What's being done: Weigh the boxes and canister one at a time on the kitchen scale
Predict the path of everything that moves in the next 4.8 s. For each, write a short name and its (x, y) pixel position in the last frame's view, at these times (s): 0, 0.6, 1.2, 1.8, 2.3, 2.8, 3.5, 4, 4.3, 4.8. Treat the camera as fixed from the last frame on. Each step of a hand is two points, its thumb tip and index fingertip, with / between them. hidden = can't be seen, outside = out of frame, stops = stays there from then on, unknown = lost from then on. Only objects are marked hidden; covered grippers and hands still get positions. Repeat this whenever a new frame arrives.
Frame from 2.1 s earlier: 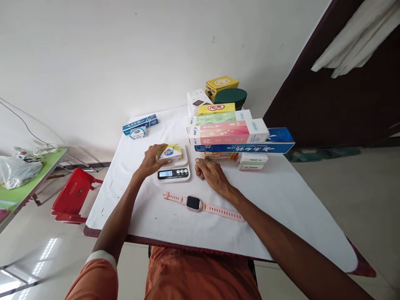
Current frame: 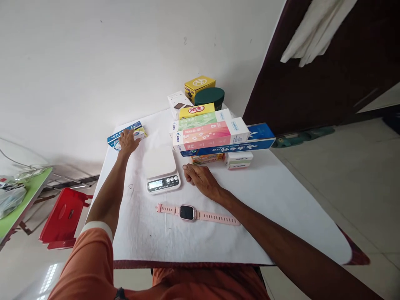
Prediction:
pink and white toothpaste box: (211, 135) (213, 134) (151, 156) (157, 162) (154, 165) (154, 165) (130, 147) (128, 147) (128, 145) (125, 150)
left hand: (143, 135)/(137, 130) (207, 149)/(202, 127) (149, 169)/(144, 153) (154, 171)/(153, 158) (124, 166)/(119, 161) (145, 165)/(133, 151) (130, 155)/(126, 148) (128, 151)/(125, 146) (138, 143)/(132, 133) (213, 155)/(205, 137)

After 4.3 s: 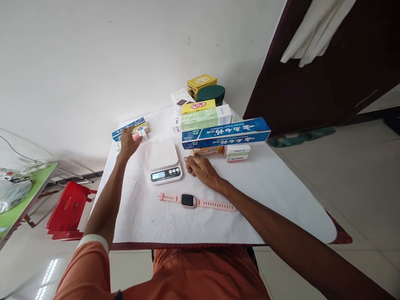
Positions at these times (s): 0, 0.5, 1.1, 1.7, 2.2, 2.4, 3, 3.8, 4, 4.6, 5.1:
long blue toothpaste box: (226, 134) (229, 135) (226, 130) (157, 155) (159, 154) (157, 157) (159, 156) (128, 131) (129, 131) (128, 135) (128, 135)
left hand: (142, 137)/(137, 128) (214, 147)/(207, 131) (208, 146)/(197, 132) (149, 167)/(142, 156) (152, 164)/(143, 148) (120, 156)/(112, 147) (153, 164)/(146, 150) (128, 137)/(124, 130) (128, 137)/(126, 131) (184, 128)/(175, 107) (199, 132)/(190, 111)

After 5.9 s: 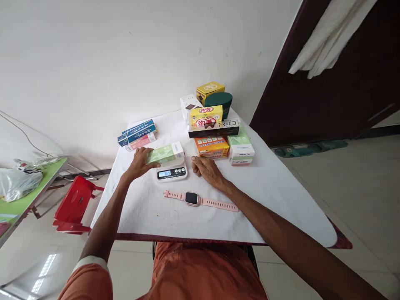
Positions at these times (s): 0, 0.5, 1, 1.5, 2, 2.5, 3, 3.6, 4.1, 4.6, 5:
green and white toothpaste box: (162, 155) (165, 155) (165, 156) (166, 156) (157, 149) (140, 147) stops
yellow snack box with red lettering: (206, 117) (206, 117) (206, 117) (206, 117) (206, 117) (206, 117) (206, 117) (208, 114) (198, 97) (162, 142) (161, 143)
left hand: (161, 164)/(155, 153) (163, 166)/(158, 147) (127, 157)/(125, 152) (165, 163)/(157, 148) (156, 156)/(154, 146) (139, 153)/(138, 145) (183, 135)/(178, 119) (206, 122)/(205, 108) (192, 101)/(182, 91) (158, 141)/(155, 133) (154, 138)/(147, 123)

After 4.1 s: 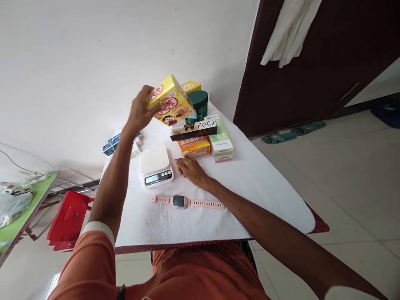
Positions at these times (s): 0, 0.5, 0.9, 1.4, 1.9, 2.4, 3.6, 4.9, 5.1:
yellow snack box with red lettering: (170, 102) (143, 149) (143, 149) (143, 149) (143, 149) (105, 160) stops
black and white R&O box: (194, 129) (194, 129) (194, 129) (194, 129) (194, 129) (194, 129) (194, 129) (150, 158) (151, 159)
left hand: (165, 105)/(155, 96) (138, 149)/(135, 141) (132, 146)/(125, 132) (111, 167)/(110, 162) (143, 156)/(130, 142) (104, 163)/(98, 157) (156, 135)/(143, 118) (150, 165)/(147, 158) (152, 166)/(148, 159)

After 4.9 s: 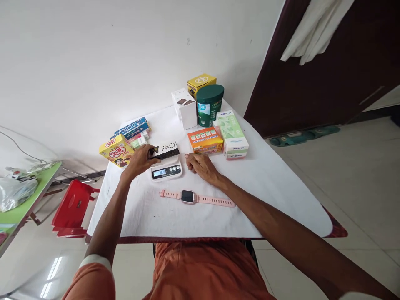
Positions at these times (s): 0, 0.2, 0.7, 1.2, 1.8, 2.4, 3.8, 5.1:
black and white R&O box: (159, 152) (160, 153) (159, 154) (159, 154) (156, 131) (137, 135) stops
orange box: (205, 140) (205, 140) (205, 140) (205, 140) (205, 140) (205, 140) (173, 136) (159, 151)
left hand: (159, 158)/(155, 151) (160, 160)/(157, 152) (120, 159)/(111, 151) (159, 160)/(155, 147) (153, 139)/(157, 131) (138, 139)/(139, 134) (173, 148)/(170, 127) (128, 157)/(134, 154)

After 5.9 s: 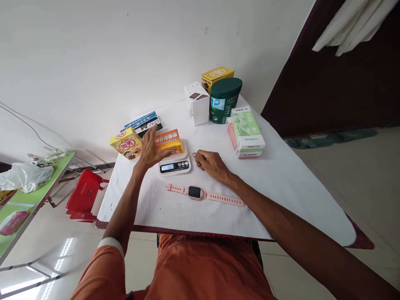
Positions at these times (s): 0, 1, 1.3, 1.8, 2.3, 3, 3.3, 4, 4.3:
orange box: (168, 143) (133, 164) (134, 159) (131, 160) stops
green and white toothpaste box: (246, 127) (246, 127) (246, 127) (242, 125) (239, 123) (186, 130) (174, 145) stops
left hand: (175, 151)/(159, 125) (138, 169)/(131, 154) (138, 164)/(132, 151) unknown

